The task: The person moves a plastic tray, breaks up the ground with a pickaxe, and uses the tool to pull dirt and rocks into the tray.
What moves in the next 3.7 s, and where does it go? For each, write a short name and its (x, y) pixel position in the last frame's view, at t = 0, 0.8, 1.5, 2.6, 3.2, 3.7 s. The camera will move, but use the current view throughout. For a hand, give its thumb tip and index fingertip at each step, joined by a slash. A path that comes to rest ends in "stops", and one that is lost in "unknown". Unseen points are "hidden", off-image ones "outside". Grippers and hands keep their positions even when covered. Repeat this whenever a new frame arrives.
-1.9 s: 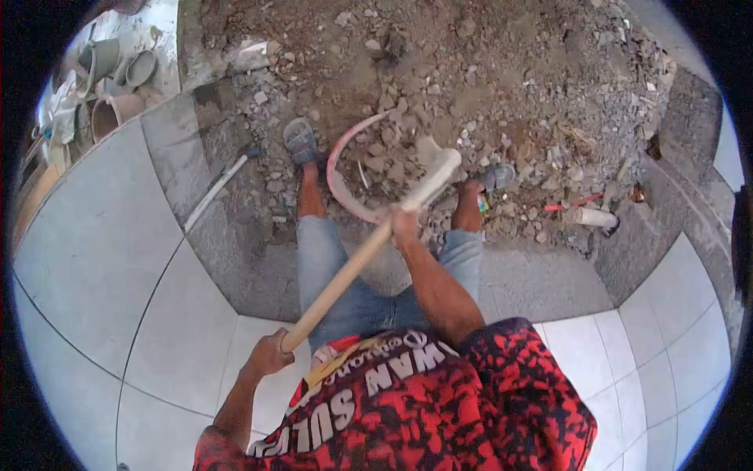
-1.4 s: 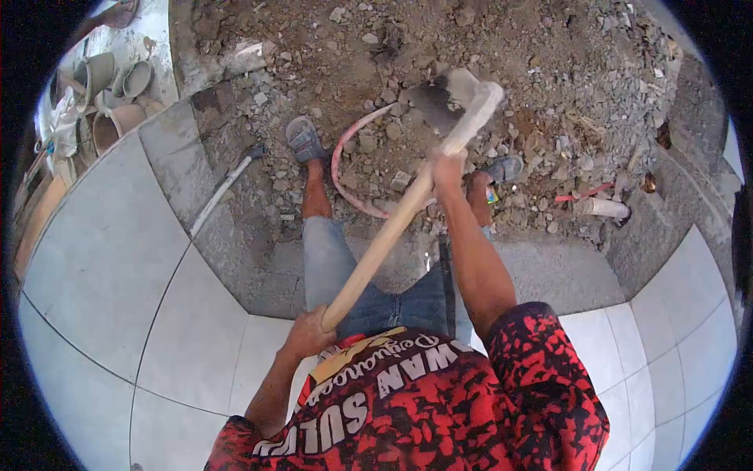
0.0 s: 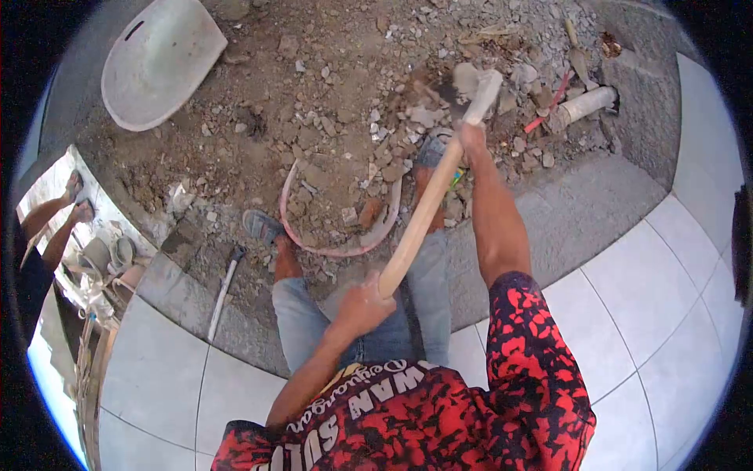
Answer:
wooden-handled hoe: (438, 186) (352, 262) (339, 202) (321, 110) (352, 64) (382, 17)
left hand: (389, 299)/(377, 282) (321, 401)/(307, 383) (301, 347)/(293, 329) (327, 205)/(291, 202) (400, 132)/(365, 130) (472, 48)/(434, 54)
right hand: (456, 122)/(455, 127) (364, 217)/(376, 211) (339, 153)/(356, 150) (656, 186)/(653, 182) unknown

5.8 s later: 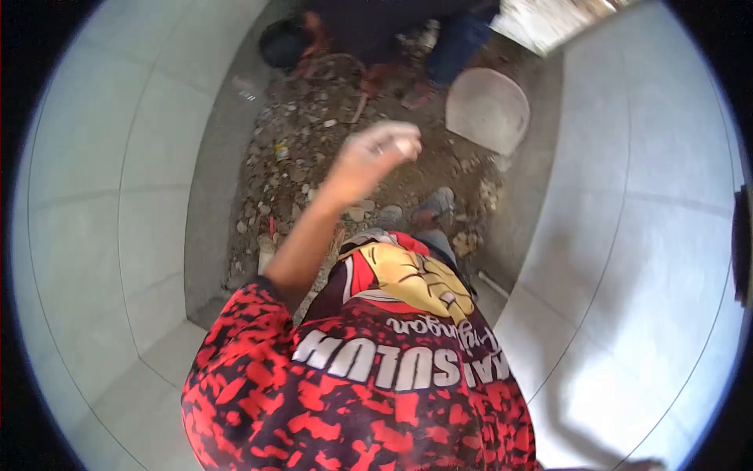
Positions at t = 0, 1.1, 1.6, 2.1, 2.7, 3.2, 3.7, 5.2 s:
wooden-handled hoe: hidden (331, 200) (331, 200) (331, 200) (331, 200) (329, 200) (327, 199) (347, 146)

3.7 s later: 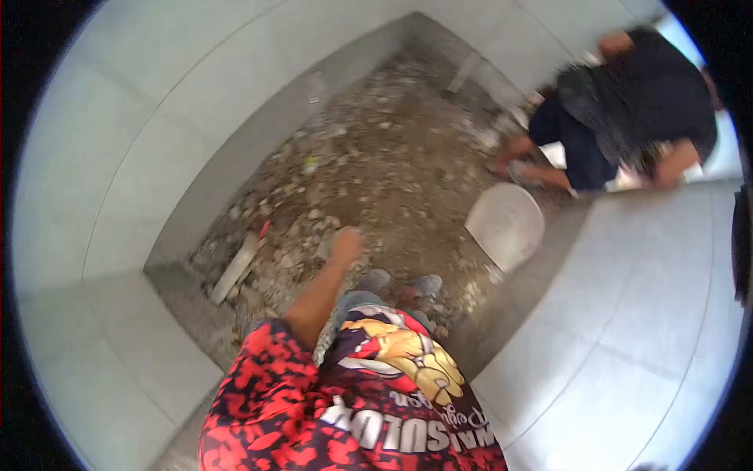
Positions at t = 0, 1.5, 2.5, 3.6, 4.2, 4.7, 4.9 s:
wooden-handled hoe: (339, 245) (382, 205) (465, 154) (461, 141) (462, 147) (426, 172) (413, 173)
red and white plastic tray: (506, 225) (506, 225) (506, 225) (479, 267) (426, 276) stops
left hand: (362, 243)/(361, 239) (408, 201)/(405, 195) (506, 133)/(499, 127) (502, 112)/(495, 106) (499, 121)/(495, 114) (402, 121)/(411, 118) (373, 116)/(380, 114)

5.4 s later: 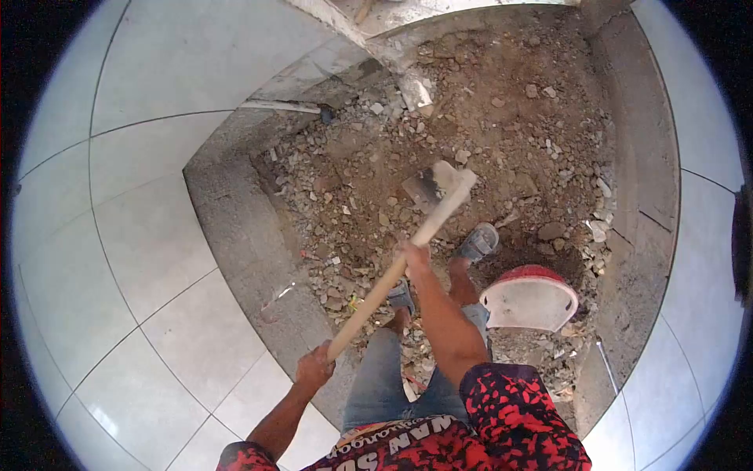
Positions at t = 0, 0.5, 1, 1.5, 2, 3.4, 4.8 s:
wooden-handled hoe: (406, 256) (566, 230) (562, 207) (444, 242) (416, 248) (434, 180) (423, 149)
left hand: (333, 362)/(329, 344) (453, 319)/(452, 296) (479, 287)/(477, 263) (316, 269)/(328, 248) (264, 264)/(268, 249) (315, 238)/(318, 223) (320, 236)/(324, 224)
right hand: (402, 242)/(407, 242) (572, 205)/(572, 209) (578, 179)/(580, 186) (467, 232)/(468, 238) (403, 238)/(421, 247) (451, 163)/(460, 175) (436, 135)/(461, 141)

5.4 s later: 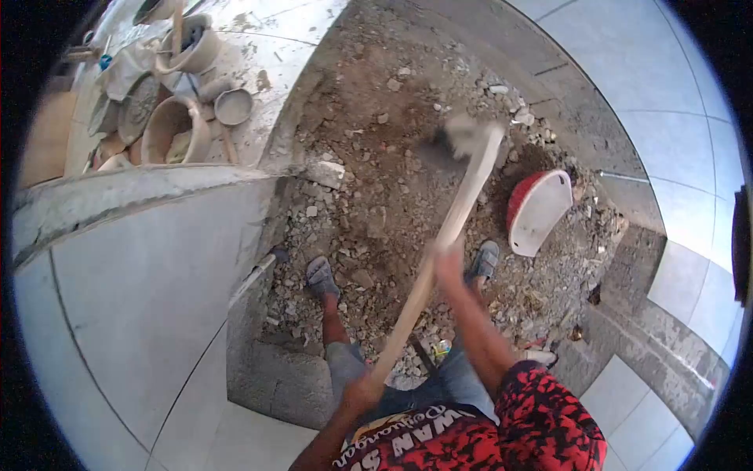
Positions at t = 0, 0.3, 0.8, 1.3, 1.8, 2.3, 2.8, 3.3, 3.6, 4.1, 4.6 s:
wooden-handled hoe: (445, 239) (461, 216) (443, 263) (467, 265) (476, 232) (423, 288) (441, 265) (458, 233) (425, 269) (425, 251) (397, 298)
left hand: (380, 387)/(370, 375) (434, 322)/(423, 310) (384, 407)/(368, 401) (422, 368)/(416, 352) (406, 359)/(396, 351) (383, 424)/(369, 412) (404, 371)/(389, 363) (421, 352)/(409, 338) (400, 385)/(386, 374) (388, 372)/(376, 361) (363, 433)/(352, 423)
right hand: (435, 245)/(448, 233) (459, 194)/(470, 190) (430, 269)/(439, 264) (462, 247)/(470, 245) (477, 224)/(488, 218) (416, 286)/(426, 283) (441, 244)/(439, 244) (457, 209)/(463, 207) (425, 250)/(423, 254) (425, 226)/(429, 224) (388, 298)/(395, 294)

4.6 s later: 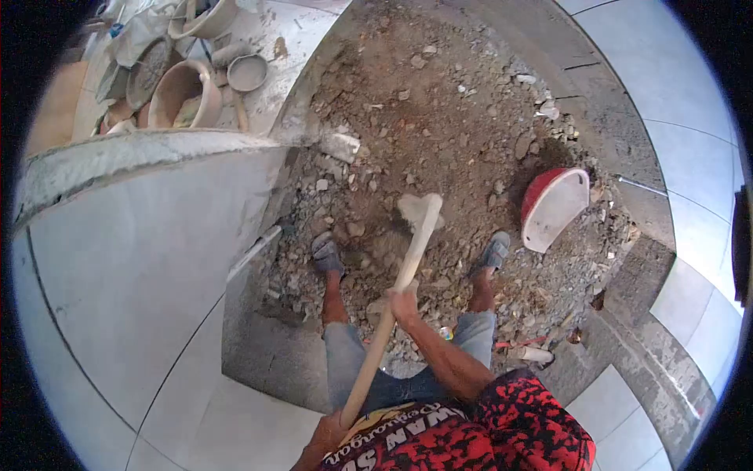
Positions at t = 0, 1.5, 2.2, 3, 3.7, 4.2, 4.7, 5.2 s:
wooden-handled hoe: (404, 283) (433, 231) (435, 255) (432, 149) (466, 107) (504, 119) (512, 123) (514, 119)
large brown rock: hidden hidden (399, 163) (399, 163) (425, 167) (561, 215) (578, 184) (574, 199)
left hand: (356, 420)/(345, 408) (375, 358)/(365, 350) (374, 364)/(361, 351) (380, 254)/(365, 221) (475, 168)/(425, 154) (508, 191)/(472, 176) (536, 201)/(506, 173) (549, 198)/(524, 168)
right hand: (394, 281)/(402, 278) (427, 223)/(447, 214) (435, 235)/(442, 236) (430, 186)/(434, 172) (432, 178)/(437, 169) (564, 224)/(559, 220) (559, 169)/(560, 159) (568, 173)/(567, 172)

